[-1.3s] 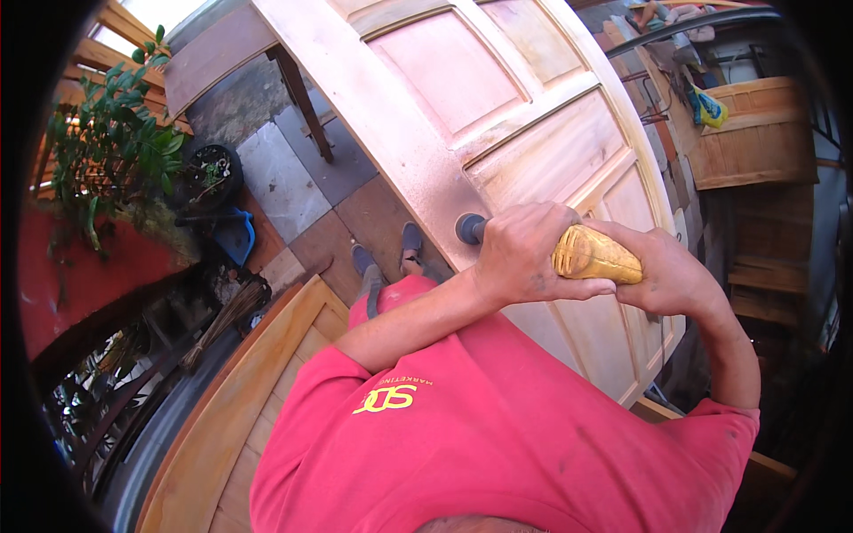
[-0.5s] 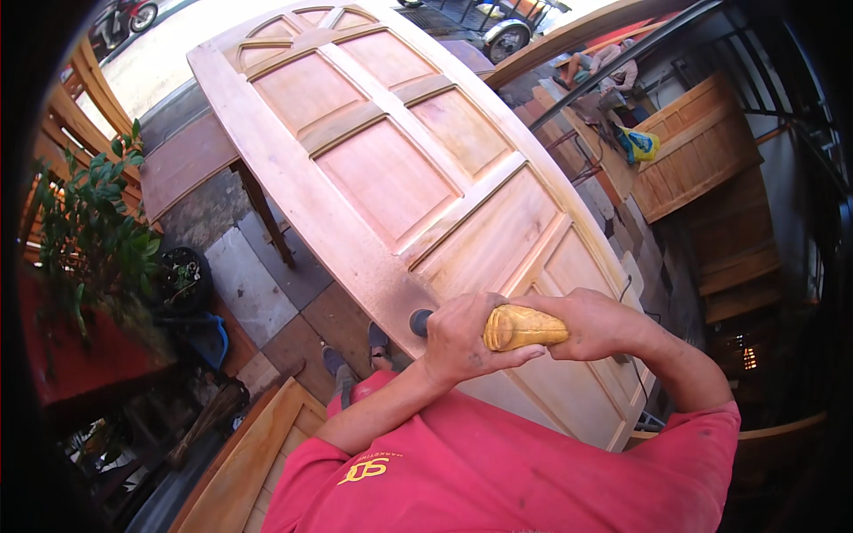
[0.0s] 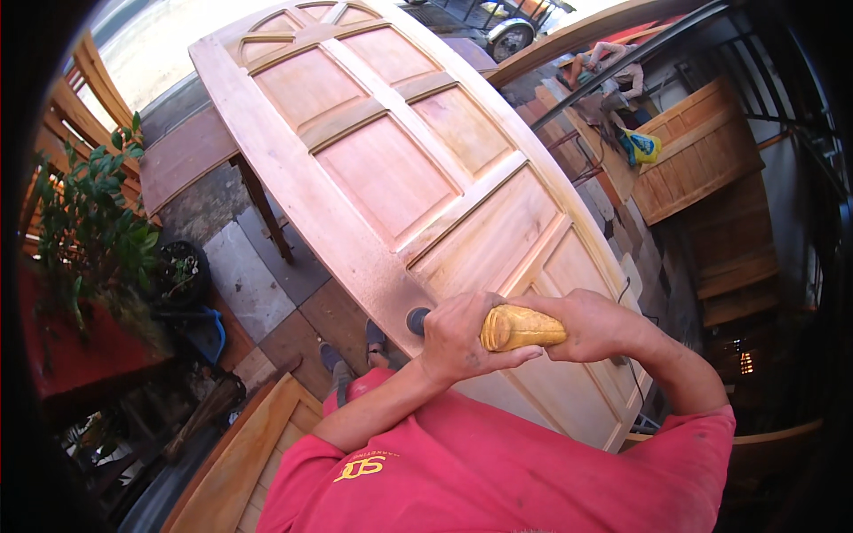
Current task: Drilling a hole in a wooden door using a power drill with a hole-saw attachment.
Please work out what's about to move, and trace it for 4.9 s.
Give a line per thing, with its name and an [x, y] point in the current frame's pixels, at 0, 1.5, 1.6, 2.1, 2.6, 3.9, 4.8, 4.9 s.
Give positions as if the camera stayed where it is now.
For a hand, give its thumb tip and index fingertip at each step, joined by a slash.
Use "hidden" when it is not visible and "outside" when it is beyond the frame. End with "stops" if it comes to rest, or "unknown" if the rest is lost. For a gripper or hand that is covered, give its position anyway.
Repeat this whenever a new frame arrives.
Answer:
right hand: [551, 351]/[509, 303] [567, 344]/[525, 295] [567, 344]/[525, 295] [563, 344]/[522, 295] [552, 350]/[512, 301] stops

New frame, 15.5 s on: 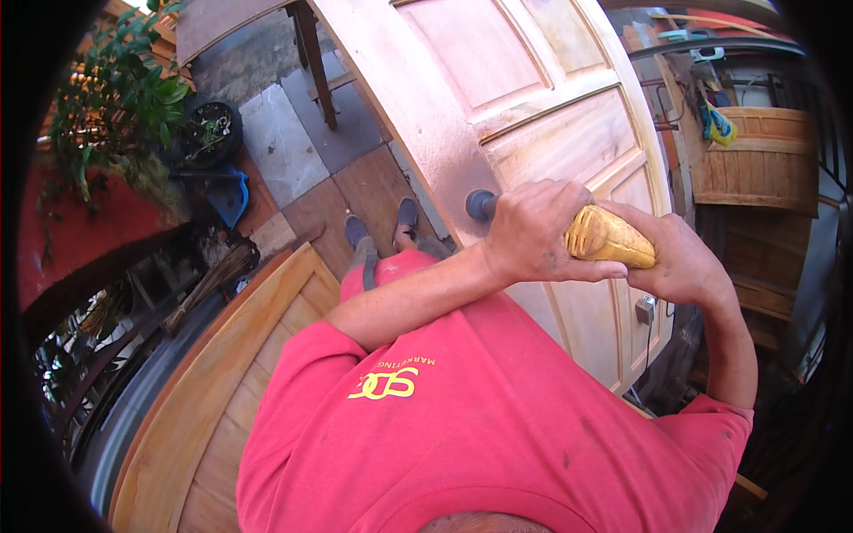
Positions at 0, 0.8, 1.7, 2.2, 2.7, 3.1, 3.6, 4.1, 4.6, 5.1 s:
left hand: [618, 269]/[586, 208] [600, 266]/[582, 207] [616, 268]/[583, 208] stops

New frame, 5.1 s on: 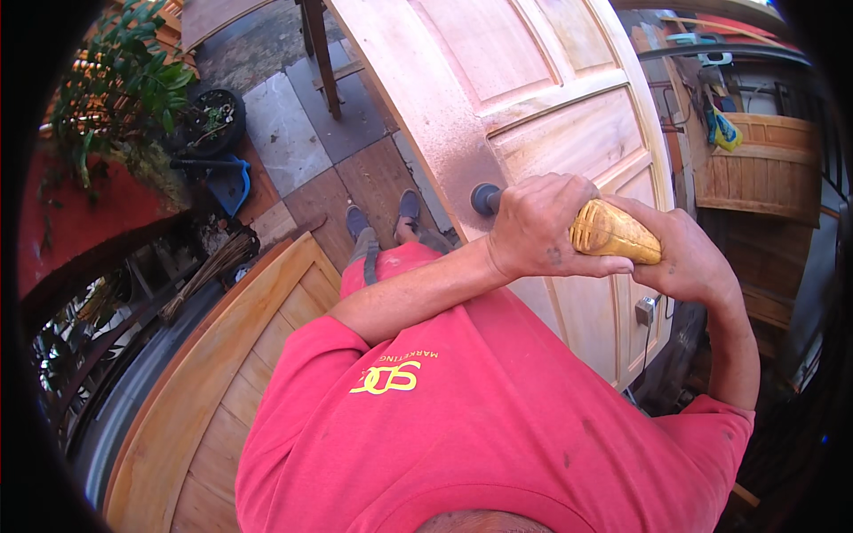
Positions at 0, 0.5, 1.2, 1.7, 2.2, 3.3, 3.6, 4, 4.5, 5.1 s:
yellow corded power drill with hole saw: [592, 228] [593, 227] [593, 227] [593, 228] [593, 230] [596, 230] [589, 224] [615, 239] [572, 249] [526, 205]
left hand: [624, 266]/[588, 204] [623, 264]/[591, 202] [625, 265]/[589, 202] [624, 268]/[589, 204] [624, 270]/[590, 207] [627, 269]/[590, 208] [611, 259]/[586, 202] [647, 284]/[618, 215] [612, 322]/[599, 260] [576, 258]/[545, 209]

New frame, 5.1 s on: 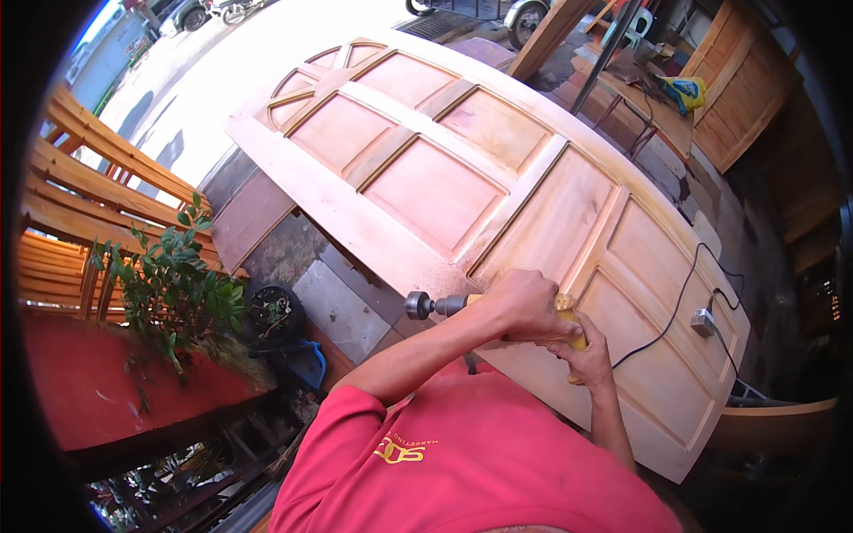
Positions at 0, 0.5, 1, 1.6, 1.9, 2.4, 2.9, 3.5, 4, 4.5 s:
yellow corded power drill with hole saw: [520, 312] [478, 291] [478, 283] [484, 276] [490, 274] [492, 269] stops
left hand: [573, 335]/[537, 306] [528, 276]/[483, 276] [522, 270]/[482, 269] [518, 262]/[484, 257] [526, 257]/[499, 252] [535, 256]/[510, 245] [528, 248]/[506, 239] [520, 245]/[498, 229] [385, 175]/[359, 158] [363, 184]/[338, 169]
right hand: [547, 347]/[558, 314] [522, 299]/[530, 271] [520, 288]/[525, 263] [528, 293]/[541, 271] [557, 333]/[578, 318] [565, 346]/[586, 337] [559, 344]/[581, 334] [561, 341]/[582, 330] stops

